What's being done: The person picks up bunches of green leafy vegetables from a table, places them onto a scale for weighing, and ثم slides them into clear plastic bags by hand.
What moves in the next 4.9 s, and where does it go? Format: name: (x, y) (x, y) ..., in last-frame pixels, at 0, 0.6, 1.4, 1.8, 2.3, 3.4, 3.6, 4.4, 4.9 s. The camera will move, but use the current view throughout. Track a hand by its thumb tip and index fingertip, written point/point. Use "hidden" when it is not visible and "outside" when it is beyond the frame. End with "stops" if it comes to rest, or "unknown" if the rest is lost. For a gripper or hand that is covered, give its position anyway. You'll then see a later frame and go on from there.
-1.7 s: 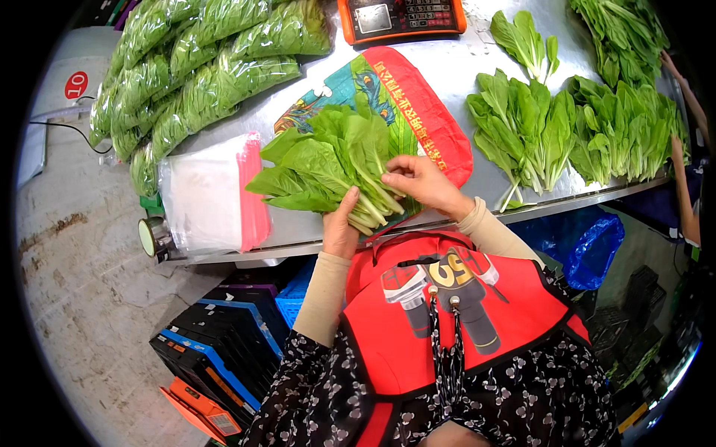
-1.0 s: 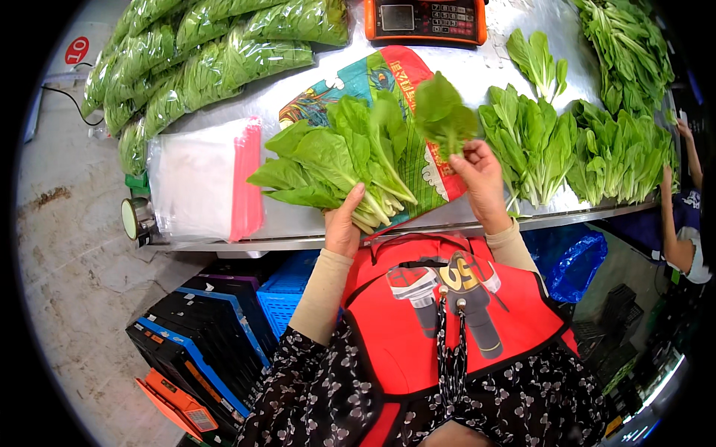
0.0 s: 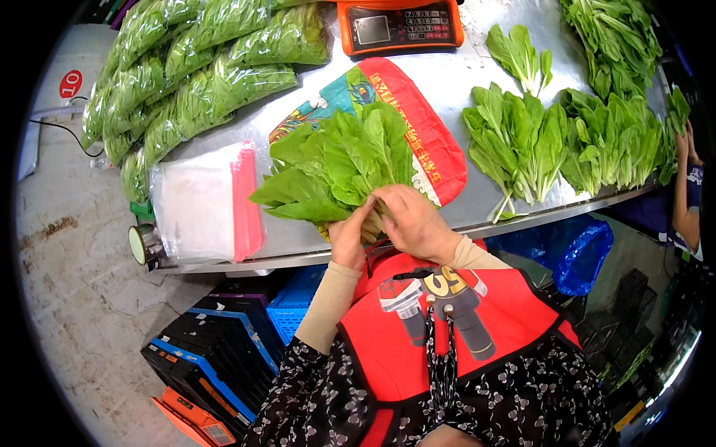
bunch of leafy greens: (338, 168) (339, 164) (349, 169) (343, 166) (349, 154) (338, 135) hidden hidden hidden
colorful printed sack sheet: (392, 106) (392, 106) (392, 106) (387, 125) (387, 179) (323, 167) (314, 159) (346, 200) (337, 153)
left hand: (368, 203)/(366, 194) (374, 199)/(358, 184) (379, 200)/(369, 186) (373, 209)/(364, 190) (373, 199)/(319, 178) (294, 184)/(284, 157) (370, 194)/(324, 156) (368, 206)/(367, 180) (294, 182)/(282, 158)
right hand: (393, 214)/(381, 194) (389, 193)/(394, 174) (391, 200)/(397, 194) (374, 216)/(372, 214) (436, 178)/(422, 168) (344, 156)/(341, 152) (330, 150)/(327, 149) (402, 204)/(361, 171) (396, 164)/(359, 121)

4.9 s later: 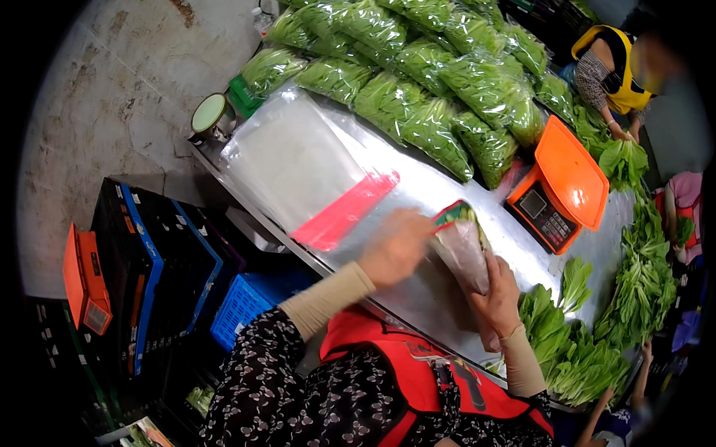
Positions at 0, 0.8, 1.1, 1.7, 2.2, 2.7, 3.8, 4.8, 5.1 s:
colorful printed sack sheet: (468, 263) (473, 273) (430, 274) (455, 283) (452, 289) (435, 261) (467, 246) (509, 281) (500, 282)
clear plastic bag: (304, 168) (297, 164) (313, 181) (388, 223) (411, 244) (421, 243) (477, 251) (487, 277) (470, 284)
left hand: (419, 247)/(430, 227) (304, 143)/(303, 142) (362, 186)/(360, 185) (427, 258)/(430, 253) (440, 252)/(445, 244) (470, 274)/(479, 268) (436, 328)/(440, 328) (525, 251)/(521, 260) (523, 244)/(521, 259)
right hand: (476, 292)/(487, 253) (476, 290)/(489, 253) (452, 312)/(458, 266) (464, 316)/(467, 284) (461, 319)/(468, 288) (450, 305)/(458, 283) (486, 242)/(488, 224) (517, 301)/(516, 273) (539, 281)/(544, 267)

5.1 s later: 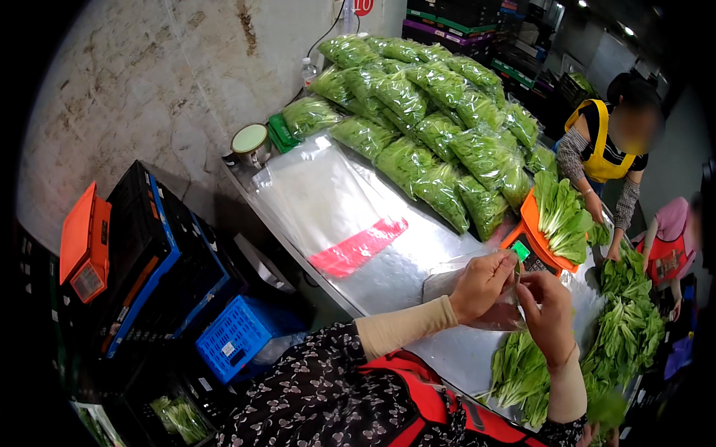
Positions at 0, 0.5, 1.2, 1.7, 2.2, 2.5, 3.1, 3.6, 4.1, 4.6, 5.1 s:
bunch of leafy greens: hidden (522, 257) (505, 220) (461, 284) (454, 306) (456, 303) (425, 322) (429, 326) stops
colorful printed sack sheet: (492, 307) (510, 268) (527, 292) (473, 320) (481, 328) stops
clear plastic bag: (470, 293) (516, 266) (506, 217) (457, 293) (451, 321) (452, 320) (418, 338) (417, 346) (418, 350) stops
left hand: (510, 259)/(509, 275) (557, 277)/(547, 304) (530, 154)/(535, 172) (419, 337)/(430, 343) (438, 377)/(420, 336) (416, 341)/(422, 317) (364, 359)/(364, 337) (352, 363)/(344, 364) (358, 377)/(358, 377) (359, 377)/(360, 378) (355, 372)/(355, 375)
right hand: (524, 290)/(527, 280) (572, 292)/(578, 290) (515, 346)/(508, 338) (420, 365)/(418, 356) (481, 374)/(491, 361) (477, 354)/(488, 343) (430, 393)/(432, 392) (440, 399)/(438, 399) (415, 400)/(418, 396) (363, 396)/(366, 392) (391, 437)/(393, 432)

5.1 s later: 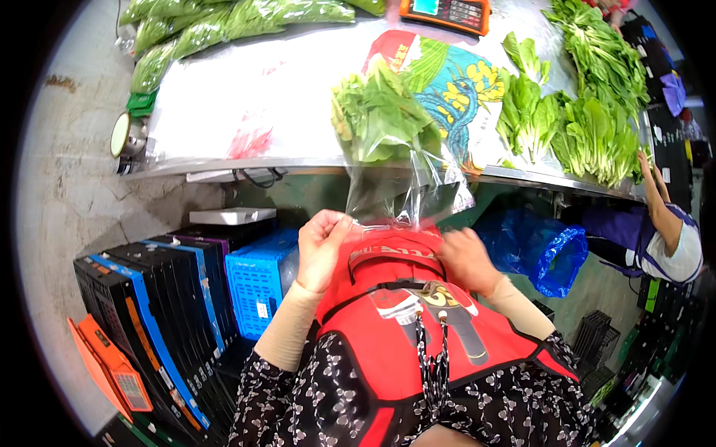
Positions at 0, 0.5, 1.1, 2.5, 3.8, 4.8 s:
bunch of leafy greens: (383, 117) (386, 117) (384, 116) (376, 131) (362, 117) (357, 105)
clear plastic bag: (394, 145) (395, 144) (392, 140) (377, 131) (362, 117) (357, 105)
left hand: (347, 220)/(351, 223) (343, 193)/(351, 179) (344, 186)/(350, 181) (334, 144)/(334, 140) (312, 120)/(317, 127) (305, 116)/(309, 122)
right hand: (451, 267)/(448, 259) (470, 179)/(469, 172) (455, 169)/(451, 162) (429, 114)/(428, 109) (408, 86)/(409, 88) (398, 62)/(398, 63)

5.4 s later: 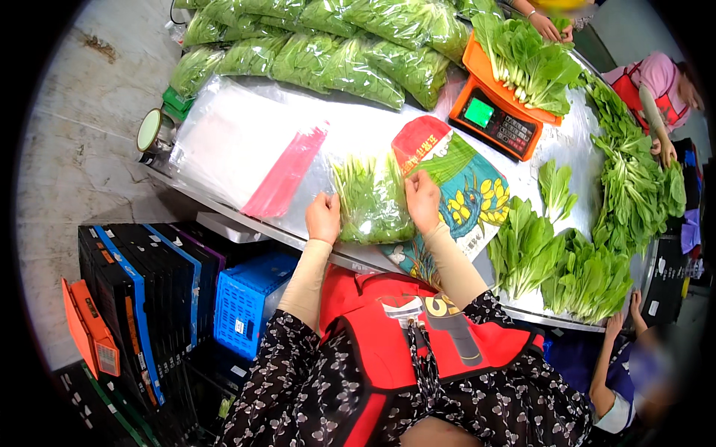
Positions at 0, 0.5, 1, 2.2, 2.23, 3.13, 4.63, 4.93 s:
bunch of leafy greens: (373, 201) (363, 200) (380, 212) (410, 202) (410, 201) (277, 22) (407, 20) (407, 20)
colorful printed sack sheet: (456, 196) (456, 196) (456, 196) (456, 196) (456, 196) (427, 205) stops
clear plastic bag: (373, 201) (363, 200) (380, 212) (410, 202) (410, 201) (277, 22) (407, 20) (407, 20)
left hand: (334, 197)/(328, 204) (333, 191)/(337, 191) (351, 191)/(362, 187) (387, 194)/(394, 189) (388, 194)/(397, 189) (235, 33)/(253, 28) (365, 213)/(377, 194) (369, 187)/(374, 174)
right hand: (407, 181)/(411, 182) (396, 185)/(398, 177) (424, 201)/(414, 184) (448, 171)/(447, 167) (450, 171)/(449, 168) (423, 194)/(435, 177) (398, 190)/(400, 170) (459, 182)/(454, 173)

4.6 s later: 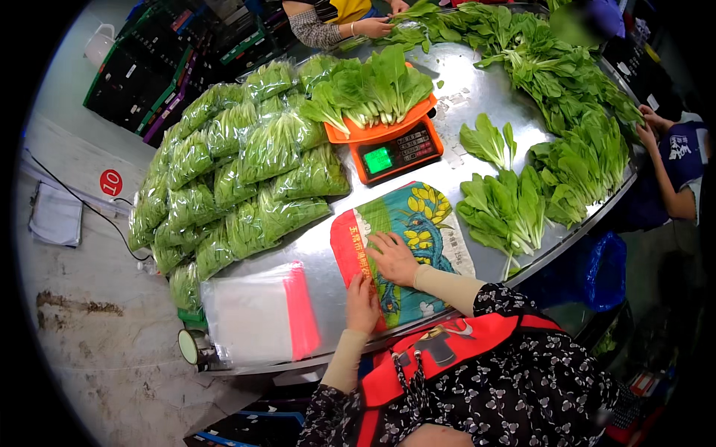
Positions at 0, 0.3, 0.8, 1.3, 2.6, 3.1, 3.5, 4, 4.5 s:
bunch of leafy greens: (367, 92) (367, 92) (367, 92) (362, 92) (361, 86) (354, 88) (352, 78) (353, 81) (353, 156)
left hand: (374, 296)/(369, 278) (361, 277)/(356, 265) (325, 130)/(319, 132) (349, 117)/(343, 117) (359, 99)/(350, 92) (362, 101)/(365, 103) (369, 122)/(363, 105) (370, 115)/(364, 102) (366, 175)/(369, 167)
right hand: (380, 263)/(368, 249) (409, 221)/(403, 217) (423, 103)/(420, 104) (387, 103)/(389, 89) (373, 94)/(373, 87) (369, 97)/(363, 93) (376, 109)/(369, 92) (374, 112)/(369, 101) (375, 165)/(368, 162)

